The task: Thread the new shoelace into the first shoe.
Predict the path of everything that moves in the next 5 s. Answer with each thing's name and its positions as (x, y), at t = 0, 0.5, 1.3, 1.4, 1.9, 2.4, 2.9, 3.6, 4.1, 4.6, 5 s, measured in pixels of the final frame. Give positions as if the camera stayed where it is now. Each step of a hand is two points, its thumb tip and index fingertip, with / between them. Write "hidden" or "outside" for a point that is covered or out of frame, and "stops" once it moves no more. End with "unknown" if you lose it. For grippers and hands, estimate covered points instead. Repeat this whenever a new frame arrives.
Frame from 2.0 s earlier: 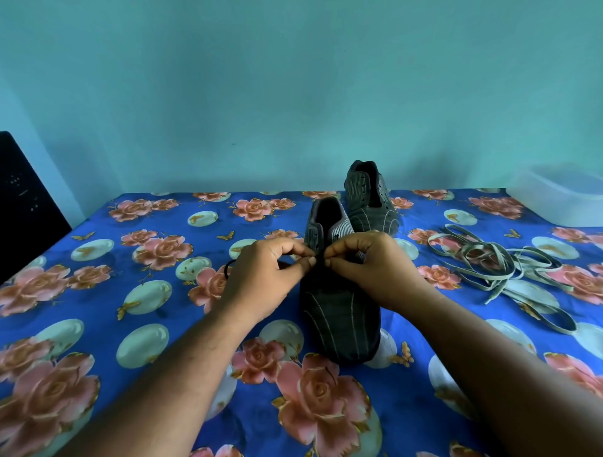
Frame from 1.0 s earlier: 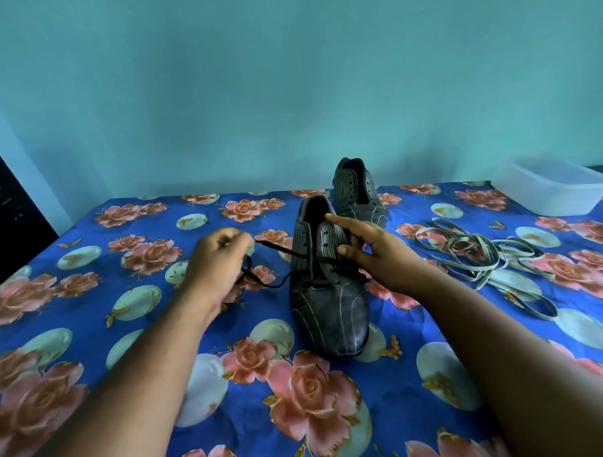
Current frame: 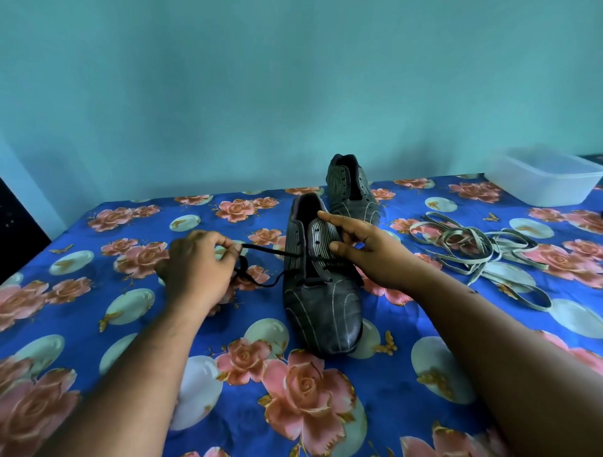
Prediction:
black shoelace: (269, 251) (292, 256) (288, 255) (275, 248) (302, 261) (302, 258) (302, 259) (302, 252) (295, 256) (293, 254) (271, 255)
left hand: (238, 242)/(232, 248) (287, 255)/(280, 260) (283, 248)/(276, 254) (262, 239)/(257, 246) (299, 257)/(293, 252) (297, 255)/(295, 255) (296, 255)/(296, 256) (293, 248)/(301, 260) (288, 248)/(291, 260) (287, 249)/(285, 256) (253, 247)/(247, 256)
right hand: (331, 243)/(321, 210) (326, 245)/(320, 210) (324, 249)/(320, 211) (324, 249)/(320, 212) (315, 264)/(323, 260) (309, 259)/(307, 259) (303, 262)/(306, 263) (307, 251)/(310, 263) (305, 262)/(304, 260) (333, 229)/(316, 212) (338, 226)/(325, 213)

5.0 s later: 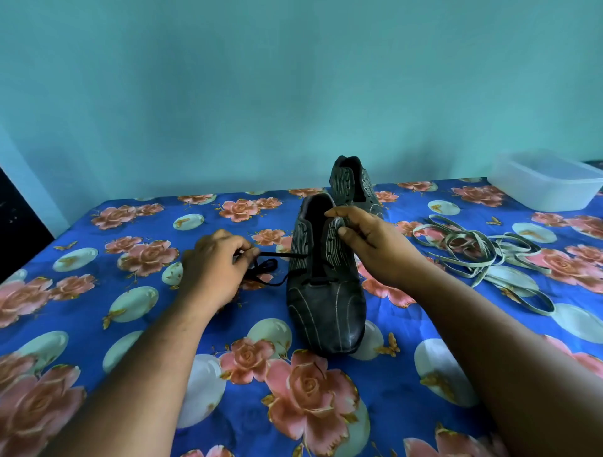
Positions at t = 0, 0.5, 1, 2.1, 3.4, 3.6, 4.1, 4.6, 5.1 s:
black leather shoe with white stitching: (324, 278) (325, 279) (324, 296) (326, 277) stops
black shoelace: (275, 255) (286, 257) (294, 265) (357, 231) (347, 244) (331, 248) (303, 210) (322, 248) (327, 245)
left hand: (257, 247)/(251, 256) (299, 273)/(279, 282) (294, 263)/(292, 270) (306, 264)/(312, 274) (295, 246)/(292, 252) (313, 246)/(325, 238) (254, 207)/(256, 220) (322, 251)/(324, 252) (328, 248)/(330, 240)
right hand: (342, 228)/(329, 214) (340, 236)/(324, 210) (295, 270)/(298, 263) (438, 164)/(439, 174) (408, 176)/(423, 208) (335, 236)/(351, 258) (375, 193)/(377, 217) (330, 245)/(339, 249) (330, 245)/(333, 246)

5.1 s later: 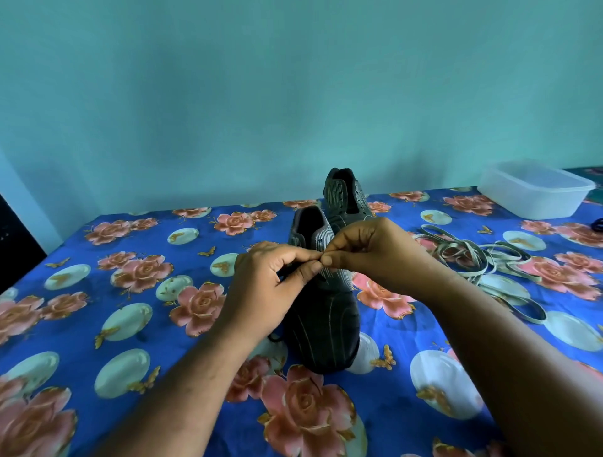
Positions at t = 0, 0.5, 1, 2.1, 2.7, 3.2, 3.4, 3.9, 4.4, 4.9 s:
black shoelace: (320, 258) (320, 257) (319, 261) (323, 263) (338, 250) (334, 262) (326, 264) (330, 258) (351, 247) (324, 262)
left hand: (322, 262)/(323, 253) (321, 258)/(318, 253) (312, 261)/(310, 256) (313, 266)/(315, 263) (311, 282)/(295, 247) (301, 292)/(288, 272) (284, 275)/(281, 287) (284, 271)/(288, 280) (294, 294)/(287, 287) (275, 276)/(273, 282)
right hand: (324, 259)/(327, 259) (325, 258)/(326, 261) (333, 244)/(312, 231) (334, 267)/(331, 255) (364, 229)/(361, 230) (341, 252)/(345, 245) (335, 264)/(337, 260) (347, 254)/(348, 244) (385, 230)/(387, 232) (338, 264)/(337, 259)

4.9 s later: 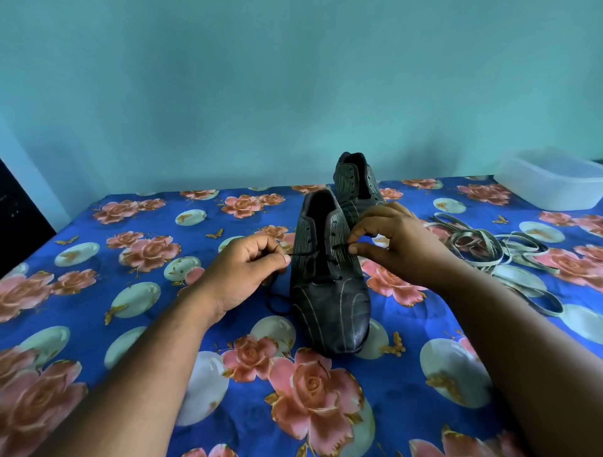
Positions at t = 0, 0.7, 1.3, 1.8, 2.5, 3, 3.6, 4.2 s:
black shoelace: (334, 247) (340, 245) (337, 247) (338, 246) (332, 249) (333, 249) (318, 258) (362, 259)
left hand: (284, 259)/(282, 265) (314, 263)/(305, 260) (306, 265)/(307, 266) (306, 266)/(303, 262) (299, 254)/(300, 261) (288, 259)/(284, 267) (289, 241)/(284, 233) (291, 245)/(292, 232)
right hand: (349, 248)/(348, 244) (359, 235)/(354, 227) (346, 243)/(344, 240) (352, 240)/(351, 239) (344, 244)/(346, 244) (368, 242)/(364, 238) (345, 239)/(344, 254) (386, 240)/(409, 250)

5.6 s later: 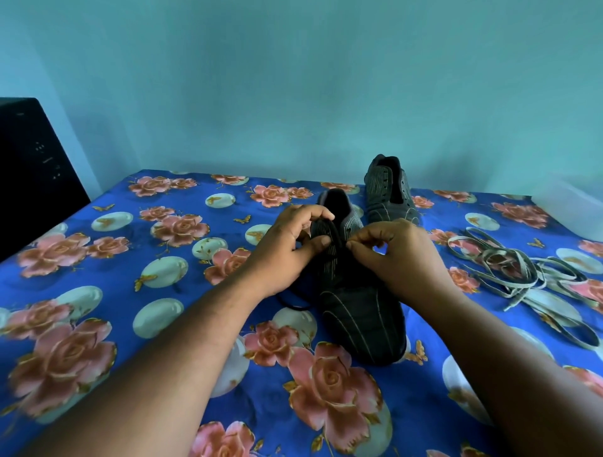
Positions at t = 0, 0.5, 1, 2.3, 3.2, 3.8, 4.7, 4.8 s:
black shoelace: (342, 243) (347, 247) (348, 248) (321, 234) (308, 231) (344, 246) stops
left hand: (327, 239)/(334, 216) (337, 248)/(343, 216) (338, 244)/(340, 241) (289, 210)/(289, 214) (264, 203)/(261, 212) (340, 241)/(334, 244) (332, 234)/(334, 244) (332, 231)/(335, 245)
right hand: (352, 246)/(349, 247) (353, 245)/(352, 245) (368, 224)/(359, 222) (375, 233)/(366, 220) (375, 233)/(366, 220) (365, 242)/(368, 228) (348, 251)/(350, 251) (349, 251)/(353, 255)

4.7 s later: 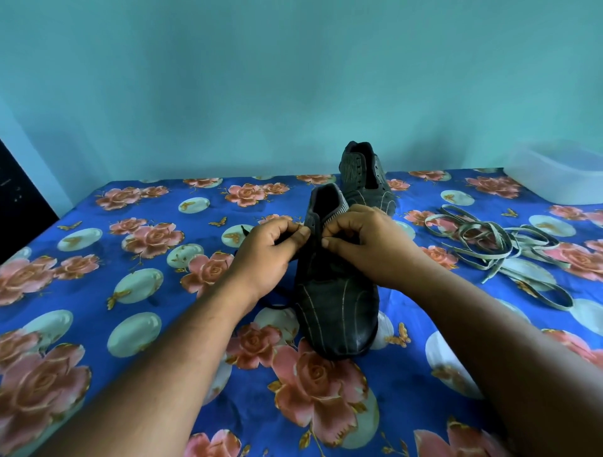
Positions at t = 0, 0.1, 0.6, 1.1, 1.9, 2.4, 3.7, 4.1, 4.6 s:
black shoelace: (315, 237) (316, 238) (299, 235) (301, 235) (332, 257) (304, 249) (312, 221) (329, 223) (335, 228)
left hand: (306, 227)/(310, 236) (305, 224)/(311, 238) (280, 216)/(277, 233) (285, 218)/(273, 239) (318, 225)/(329, 204) (291, 251)/(283, 259) (283, 226)/(285, 230) (327, 226)/(331, 215) (334, 230)/(338, 223)
right hand: (324, 242)/(325, 242) (325, 243)/(329, 246) (332, 250)/(336, 228) (356, 215)/(352, 217) (350, 213)/(347, 215) (345, 211)/(339, 208) (346, 205)/(351, 219) (335, 224)/(333, 225) (341, 230)/(341, 220)

